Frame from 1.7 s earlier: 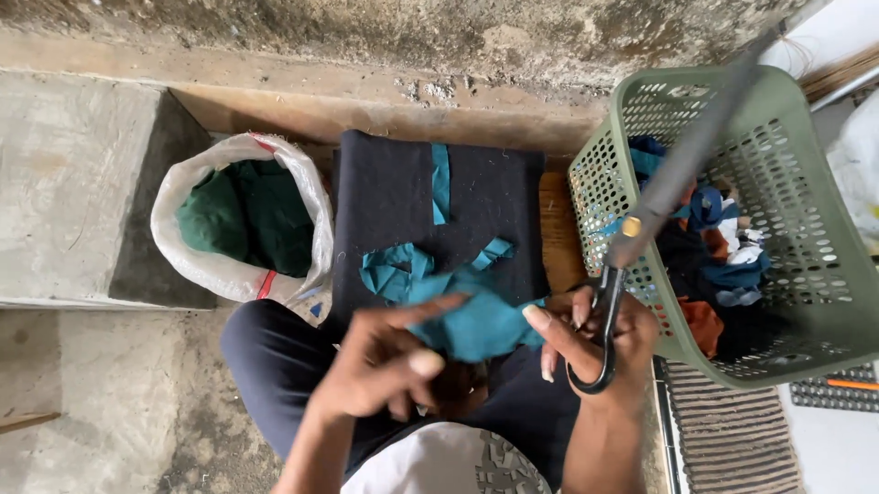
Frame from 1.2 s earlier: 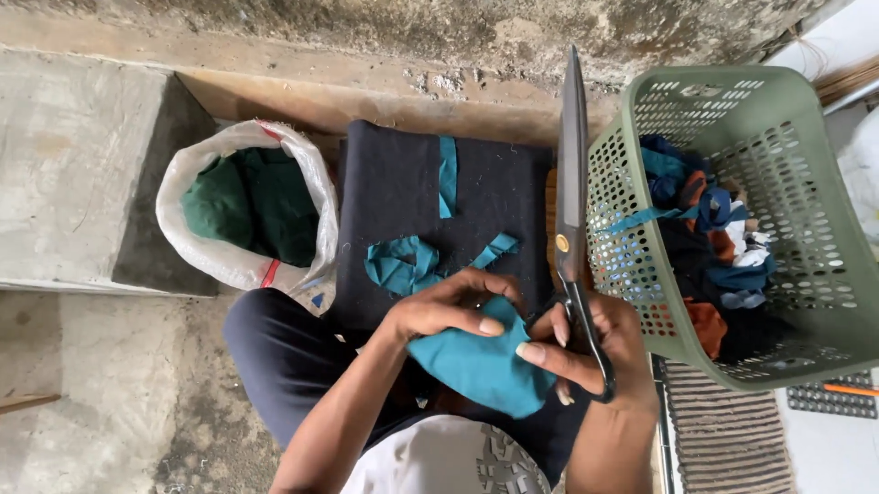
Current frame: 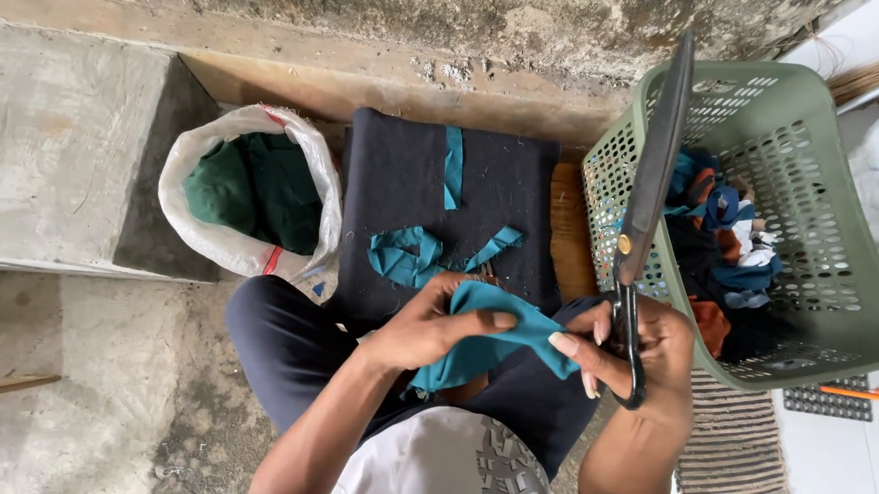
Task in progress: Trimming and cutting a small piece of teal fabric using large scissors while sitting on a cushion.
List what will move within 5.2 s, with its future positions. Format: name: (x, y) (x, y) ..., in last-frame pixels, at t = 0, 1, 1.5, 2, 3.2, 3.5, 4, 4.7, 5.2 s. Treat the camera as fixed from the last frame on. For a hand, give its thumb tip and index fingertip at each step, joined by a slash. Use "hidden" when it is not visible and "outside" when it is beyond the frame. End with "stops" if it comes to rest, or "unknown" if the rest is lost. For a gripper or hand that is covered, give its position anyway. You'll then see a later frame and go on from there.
teal fabric piece: (488, 340) (502, 319) (517, 322) (516, 317) (519, 315) (518, 316) (513, 315) (505, 301) (489, 352)
large black-handled scissors: (635, 231) (619, 357) (647, 385) (663, 381) (659, 370) (650, 369) (648, 366) (760, 243) (678, 183)
left hand: (510, 327)/(520, 326) (540, 345)/(482, 338) (552, 352)/(531, 336) (554, 347)/(524, 341) (559, 348)/(546, 334) (559, 349)/(556, 330) (554, 348)/(550, 329) (539, 325)/(488, 300) (380, 281)/(482, 307)
right hand: (562, 340)/(596, 344) (652, 458)/(618, 409) (617, 417)/(633, 440) (697, 467)/(712, 476) (716, 458)/(698, 470) (678, 409)/(683, 470) (681, 406)/(680, 466) (595, 348)/(660, 379) (566, 303)/(615, 318)

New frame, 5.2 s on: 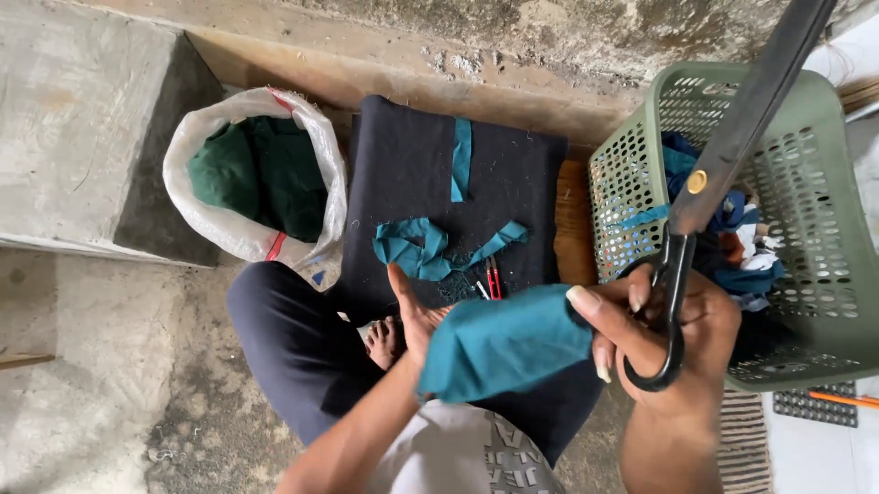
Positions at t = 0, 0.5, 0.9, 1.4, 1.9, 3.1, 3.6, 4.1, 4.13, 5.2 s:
teal fabric piece: (501, 343) (502, 277) (491, 251) (468, 236) (472, 219) (475, 221) stops
large black-handled scissors: (706, 178) (683, 192) (743, 210) (732, 227) (640, 338) (655, 350) (655, 347) (656, 349) (656, 349) (667, 353)
left hand: (390, 269)/(494, 297) (543, 318)/(540, 269) (558, 292)/(537, 250) (559, 298)/(525, 255) (498, 290)/(570, 297) (524, 299)/(585, 294) (508, 293)/(589, 298) (495, 283)/(589, 296) (497, 284)/(589, 296) (497, 284)/(597, 294)
right hand: (584, 295)/(634, 312) (569, 304)/(611, 321) (586, 314)/(634, 336) (641, 360)/(640, 357) (634, 428)/(618, 412) (653, 392)/(652, 424) (668, 406)/(655, 426) (659, 390)/(660, 430) (659, 389)/(661, 430) (690, 397)/(677, 435)

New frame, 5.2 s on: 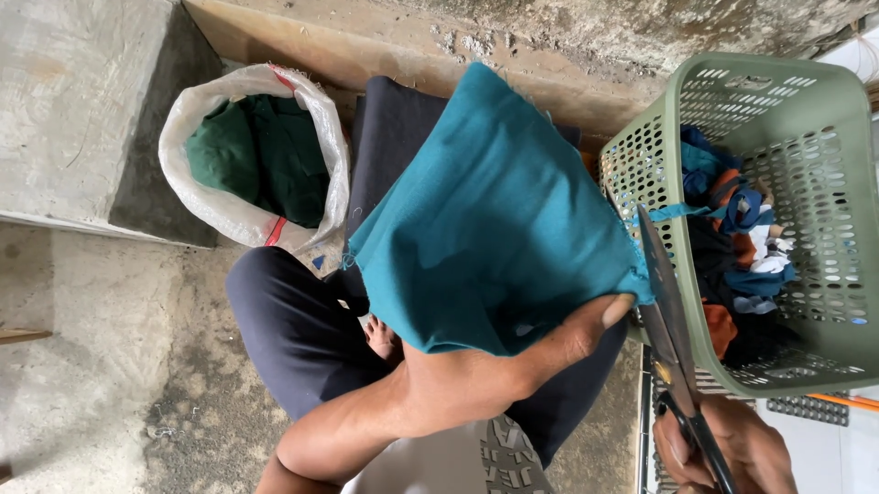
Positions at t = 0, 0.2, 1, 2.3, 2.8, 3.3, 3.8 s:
large black-handled scissors: (674, 360) (674, 359) (679, 364) (682, 373) stops
left hand: (505, 289)/(613, 308) (519, 299)/(611, 311) (513, 298)/(615, 312) (539, 321)/(613, 319) (554, 327)/(612, 313) (535, 316)/(614, 324) (528, 313)/(614, 324)
right hand: (696, 405)/(679, 444) (688, 405)/(680, 447) (702, 408)/(682, 447) (683, 438)/(686, 468) (680, 455)/(686, 466) (670, 471)/(687, 473) (671, 471)/(698, 479)

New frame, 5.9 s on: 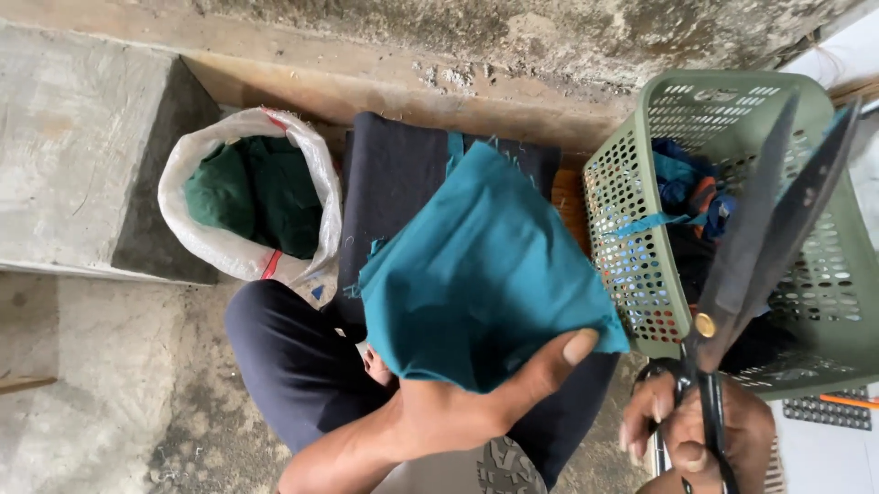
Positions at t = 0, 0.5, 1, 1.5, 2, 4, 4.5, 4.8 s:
teal fabric piece: (483, 277) (495, 311) (487, 289) (484, 277) (490, 268) stops
large black-handled scissors: (718, 316) (797, 282) (795, 271) (635, 352) (626, 361) (639, 367) stops
left hand: (589, 335)/(549, 335) (587, 334)/(556, 330) (579, 323)/(546, 315) (525, 338)/(565, 329) (520, 326)/(575, 322) (517, 316)/(578, 308) (520, 322)/(580, 315) (524, 322)/(575, 309)
right hand: (679, 441)/(663, 414) (591, 355)/(649, 386) (598, 340)/(649, 377) (630, 468)/(609, 422) (637, 400)/(603, 429) (651, 427)/(629, 450) (640, 421)/(635, 453) (645, 419)/(637, 456)

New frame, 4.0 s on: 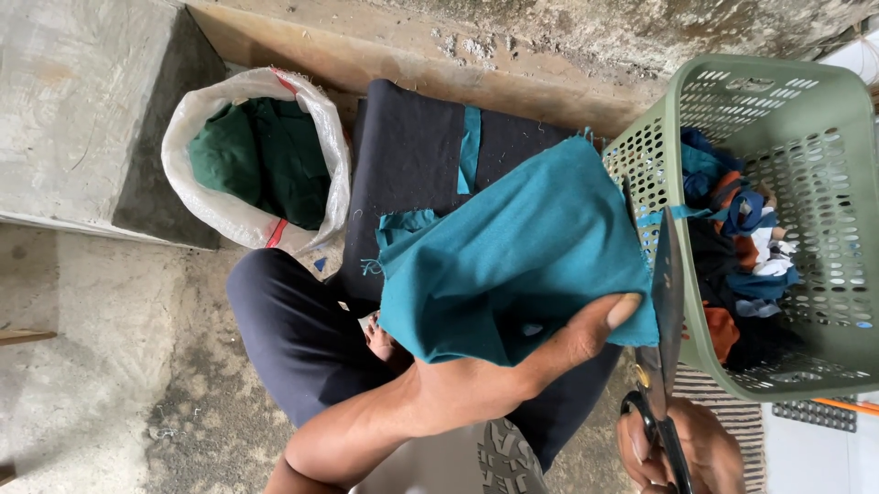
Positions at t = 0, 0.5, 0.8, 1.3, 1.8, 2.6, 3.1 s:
left hand: (542, 306)/(610, 302) (544, 313)/(612, 310) (547, 312)/(606, 303) (586, 323)/(612, 285) (630, 316)/(623, 260) (615, 319)/(608, 278) (629, 310)/(612, 262)
right hand: (666, 425)/(639, 446) (650, 416)/(642, 448) (655, 414)/(644, 450) (658, 417)/(645, 452) (667, 414)/(646, 451) (667, 418)/(645, 444) (673, 419)/(640, 450)

